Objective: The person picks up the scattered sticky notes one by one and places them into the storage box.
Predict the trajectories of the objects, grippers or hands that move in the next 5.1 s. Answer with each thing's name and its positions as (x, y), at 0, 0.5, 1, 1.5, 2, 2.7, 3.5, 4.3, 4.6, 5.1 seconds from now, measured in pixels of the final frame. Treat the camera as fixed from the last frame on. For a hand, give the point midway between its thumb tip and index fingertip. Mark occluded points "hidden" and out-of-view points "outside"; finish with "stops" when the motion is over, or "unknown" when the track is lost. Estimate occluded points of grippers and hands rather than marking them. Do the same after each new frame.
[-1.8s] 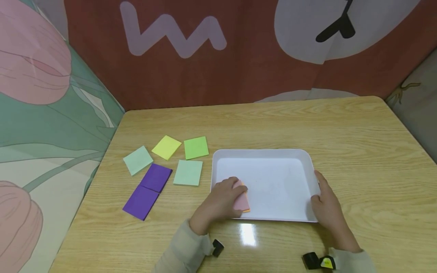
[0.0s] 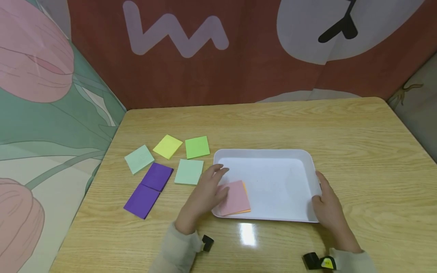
left hand: (229, 179) (204, 171) (200, 174) (200, 176) (198, 174) stops

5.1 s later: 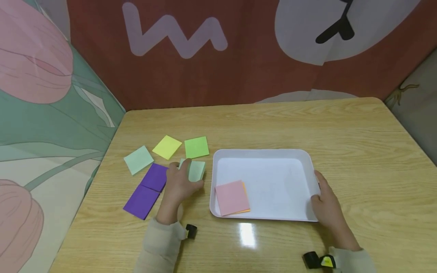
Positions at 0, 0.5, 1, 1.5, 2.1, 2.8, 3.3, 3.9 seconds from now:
mint green sticky note pad: (193, 170) (197, 170) (201, 170) (204, 171) (210, 172) (215, 172) (222, 173) (229, 176)
left hand: (197, 171) (201, 169) (206, 170) (209, 171) (215, 173) (220, 173) (227, 174) (233, 178)

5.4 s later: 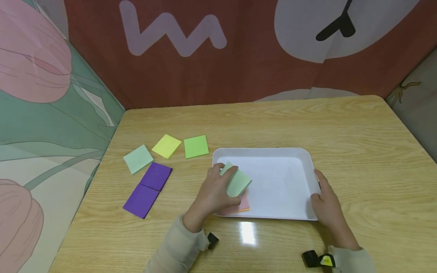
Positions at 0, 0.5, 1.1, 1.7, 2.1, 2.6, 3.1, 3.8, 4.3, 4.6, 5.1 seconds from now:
mint green sticky note pad: (235, 180) (237, 182) (238, 187) (238, 191) (238, 192) (239, 193) (238, 193) (238, 193) (234, 194) stops
left hand: (240, 184) (240, 186) (243, 191) (245, 196) (245, 198) (245, 198) (244, 199) (245, 199) (244, 193) (239, 189) (228, 184)

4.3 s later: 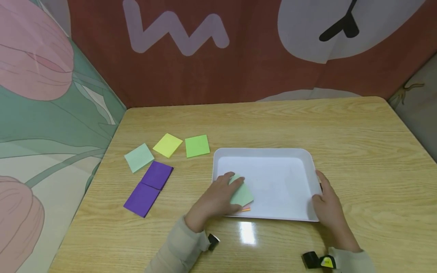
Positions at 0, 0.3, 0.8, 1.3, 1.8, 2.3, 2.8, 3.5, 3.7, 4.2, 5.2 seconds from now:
left hand: (244, 193) (240, 189) (229, 183) (218, 183) (204, 180) (193, 179) (181, 181) (163, 185) (157, 187) (152, 194) (150, 192)

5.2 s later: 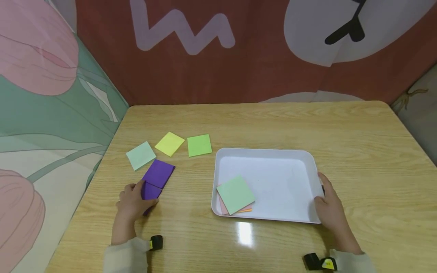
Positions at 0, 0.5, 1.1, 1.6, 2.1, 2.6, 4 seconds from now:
purple sticky note pad: (149, 196) (152, 201) (154, 204) (159, 206) (170, 198) (197, 192) (218, 186)
left hand: (151, 191) (154, 192) (156, 195) (159, 193) (169, 186) (186, 183) (219, 185)

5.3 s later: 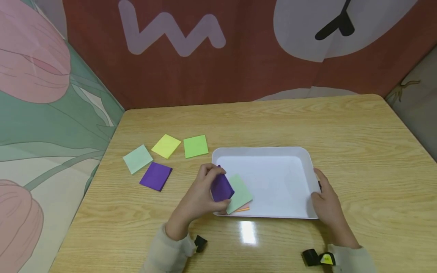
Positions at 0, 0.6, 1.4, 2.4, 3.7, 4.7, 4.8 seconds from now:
purple sticky note pad: (221, 187) (225, 188) (228, 189) (232, 191) (236, 194) stops
left hand: (229, 188) (233, 190) (236, 190) (239, 194) (243, 198) stops

